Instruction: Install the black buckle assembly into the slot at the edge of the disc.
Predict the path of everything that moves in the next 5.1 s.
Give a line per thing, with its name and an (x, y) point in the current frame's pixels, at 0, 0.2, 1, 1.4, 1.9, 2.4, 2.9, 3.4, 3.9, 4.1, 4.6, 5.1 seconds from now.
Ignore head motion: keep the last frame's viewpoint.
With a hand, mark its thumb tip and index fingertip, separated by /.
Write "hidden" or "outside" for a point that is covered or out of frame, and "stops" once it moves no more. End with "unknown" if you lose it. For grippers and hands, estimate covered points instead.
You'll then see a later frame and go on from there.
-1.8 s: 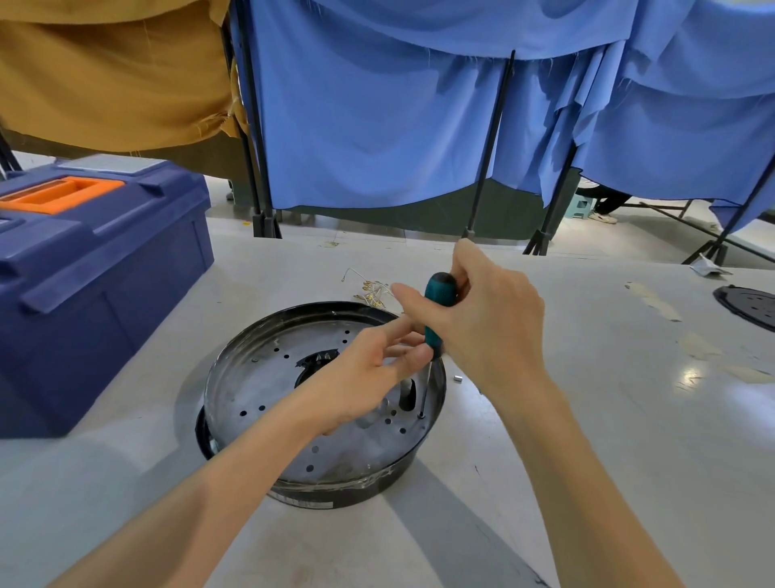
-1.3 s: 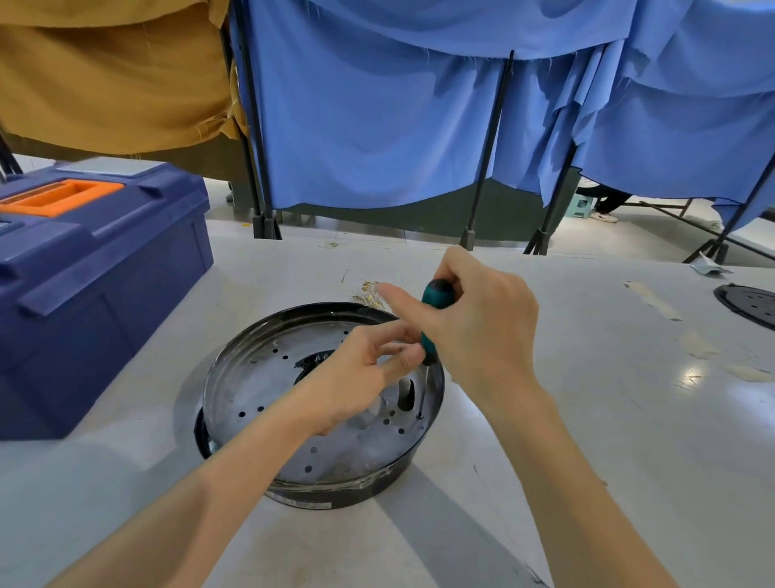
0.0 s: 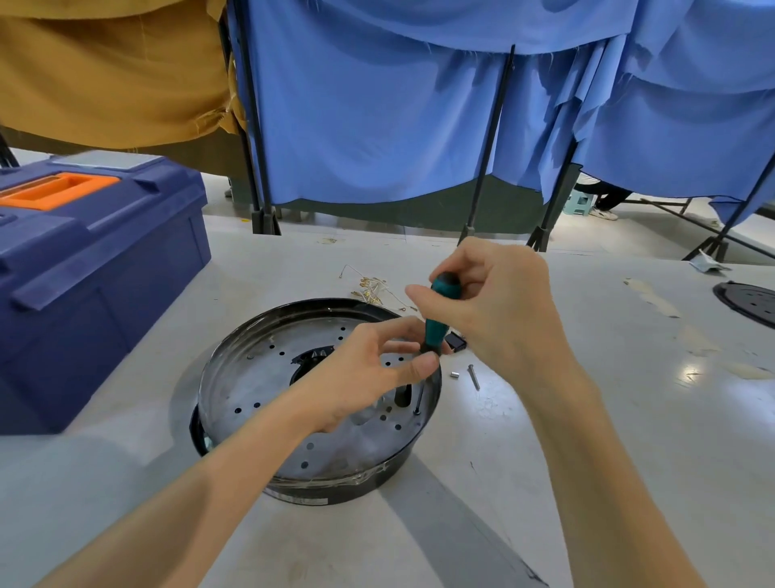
left hand: (443, 355)/(454, 341) (432, 347)/(455, 348) (443, 353)/(453, 344) (438, 350)/(456, 342) (436, 348)/(461, 349) (432, 342)/(454, 344) (440, 348)/(458, 335) (445, 350)/(457, 341) (438, 349)/(457, 341) (430, 346)/(453, 342) (450, 361)/(459, 342) (442, 347)/(455, 336)
right hand: (405, 283)/(428, 284) (399, 283)/(413, 274) (417, 283)/(423, 275) (420, 298)/(414, 272) (414, 304)/(410, 279) (414, 287)/(410, 268) (409, 293)/(420, 286) (413, 286)/(425, 294) (402, 280)/(430, 295) (414, 289)/(402, 267) (403, 289)/(394, 279) (410, 282)/(416, 285)

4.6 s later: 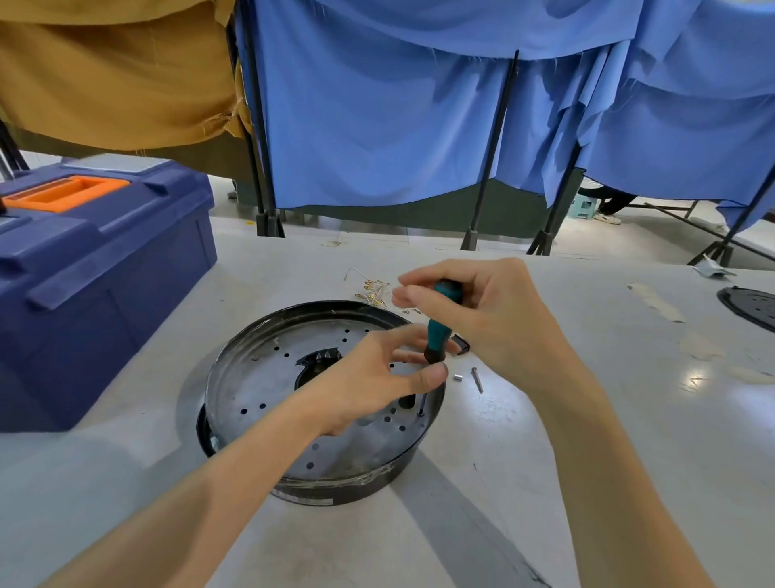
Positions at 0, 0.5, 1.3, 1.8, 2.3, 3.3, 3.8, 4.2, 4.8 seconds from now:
left hand: (454, 363)/(463, 344) (447, 349)/(459, 338) (441, 343)/(458, 343) (442, 345)/(462, 339) (441, 340)/(465, 337) (447, 354)/(465, 333) (448, 351)/(467, 352) (435, 349)/(455, 357) (432, 344)/(458, 336)
right hand: (408, 291)/(400, 282) (416, 284)/(421, 288) (408, 292)/(420, 282) (409, 285)/(434, 285) (417, 276)/(448, 288) (425, 219)/(449, 287) (417, 228)/(449, 295) (423, 213)/(437, 288) (423, 227)/(450, 291)

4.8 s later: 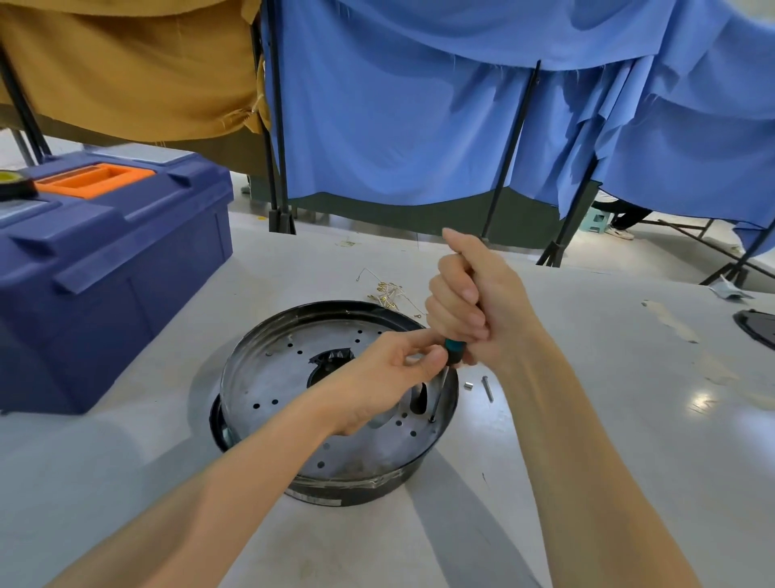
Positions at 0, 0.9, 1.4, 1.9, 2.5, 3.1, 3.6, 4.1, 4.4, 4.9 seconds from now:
teal-handled screwdriver: (454, 349) (450, 347) (444, 367) (446, 373) (451, 347) (454, 353) (447, 347) (450, 350) (440, 385) (437, 387)
left hand: (449, 350)/(475, 344) (446, 354)/(471, 347) (452, 355)/(470, 343) (457, 363)/(478, 349) (455, 359)/(475, 341) (456, 365)/(472, 349) (448, 354)/(466, 337) (447, 350)/(470, 345) (450, 357)/(476, 342) (451, 362)/(473, 351)
right hand: (447, 233)/(473, 298) (458, 234)/(450, 295) (483, 246)/(443, 304) (503, 256)/(452, 309) (481, 242)/(457, 299) (506, 250)/(470, 304) (446, 236)/(452, 295) (434, 233)/(472, 295) (484, 239)/(430, 299) (485, 246)/(433, 305)

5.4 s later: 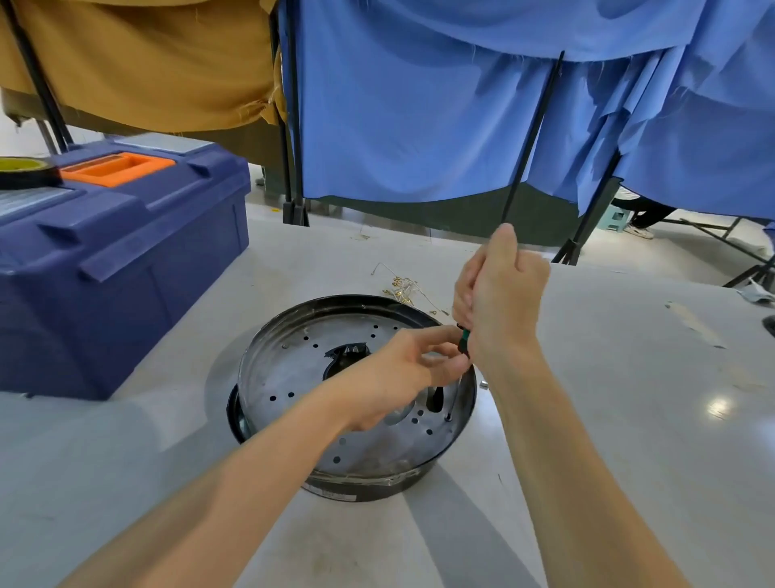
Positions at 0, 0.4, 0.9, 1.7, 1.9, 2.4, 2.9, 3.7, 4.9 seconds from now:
round black housing with perforated metal disc: (355, 395) (355, 395) (356, 395) (364, 418) (369, 425) (365, 431) stops
teal-handled screwdriver: (465, 342) (542, 329) (524, 420) (569, 435) (583, 437) (614, 440) (601, 448) (543, 403) (536, 409)
long silver screw: (507, 389) (507, 389) (507, 389) (507, 389) (507, 389) (507, 389) (509, 390) (448, 339) hidden
left hand: (466, 357)/(476, 336) (461, 400)/(482, 370) (434, 403)/(450, 380) (358, 317)/(360, 296) (350, 315)/(377, 300) (356, 320)/(388, 300) (359, 319)/(391, 298) (434, 322)/(434, 329) (449, 353)/(441, 348)
right hand: (498, 230)/(466, 287) (618, 227)/(588, 269) (463, 368)/(469, 371) (476, 384)/(476, 385) (469, 353)/(458, 351) (515, 377)/(513, 369) (515, 379)/(518, 380) (454, 341)/(456, 345) (453, 349)/(453, 366)

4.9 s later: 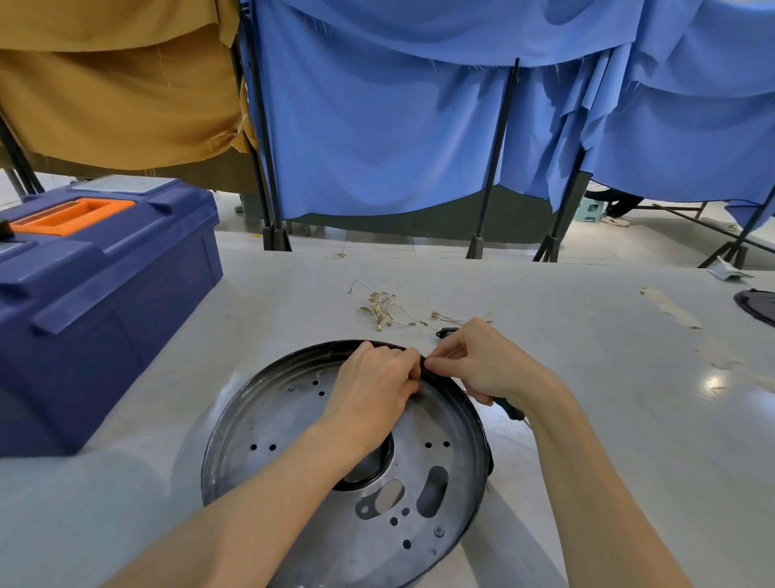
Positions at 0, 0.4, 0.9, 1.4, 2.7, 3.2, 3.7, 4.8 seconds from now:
round black housing with perforated metal disc: (346, 463) (345, 463) (344, 461) (329, 465) (324, 397) (325, 397) (326, 397) (353, 342)
teal-handled screwdriver: (515, 412) (515, 412) (516, 411) (539, 422) (561, 431) hidden hidden (537, 391)
small silver sleeve nut: hidden hidden hidden hidden (465, 397) (466, 387) (464, 388) (467, 331)
left hand: (424, 365)/(416, 361) (417, 383)/(415, 383) (418, 379)/(420, 374) (429, 449)/(424, 398) (431, 385)/(430, 382) (437, 421)/(421, 413) (446, 462)/(426, 417) (348, 318)/(370, 280)
right hand: (428, 361)/(430, 378) (426, 361)/(430, 377) (429, 361)/(430, 376) (446, 386)/(461, 408) (475, 393)/(470, 391) (477, 385)/(473, 386) (478, 391)/(469, 391) (475, 340)/(470, 339)

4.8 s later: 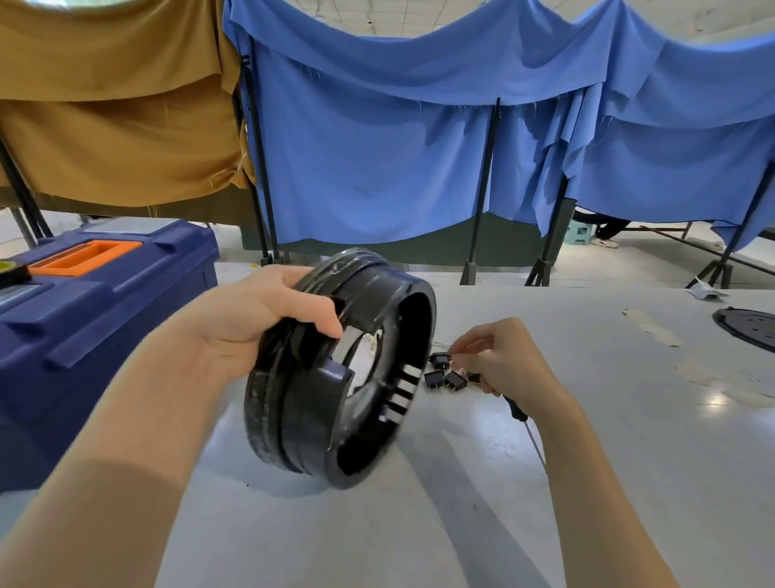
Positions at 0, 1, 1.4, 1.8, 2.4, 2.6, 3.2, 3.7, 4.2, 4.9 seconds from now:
round black housing with perforated metal disc: (341, 369) (361, 381) (363, 381) (364, 382) (366, 382) (365, 382) (368, 381) (366, 380) (365, 379) (320, 371)
teal-handled screwdriver: (518, 411) (466, 355) hidden hidden hidden hidden hidden hidden hidden (436, 430)
small silver sleeve nut: (452, 355) (402, 285) (389, 280) (385, 281) (389, 279) hidden hidden hidden hidden hidden
left hand: (336, 347)/(357, 311) (299, 359)/(340, 311) (309, 356)/(346, 307) (307, 358)/(348, 307) (315, 359)/(352, 308) (318, 359)/(352, 311) (319, 347)/(355, 309) (327, 355)/(358, 309) (326, 346)/(354, 313) (361, 372)/(370, 336)
right hand: (460, 364)/(455, 363) (408, 293)/(408, 293) (393, 282)/(393, 282) (390, 280)/(386, 279) (392, 282)/(386, 279) (395, 285)/(384, 281) (400, 278)/(395, 282) (395, 297)/(383, 281) (400, 301)/(387, 266) (422, 323)/(410, 328)

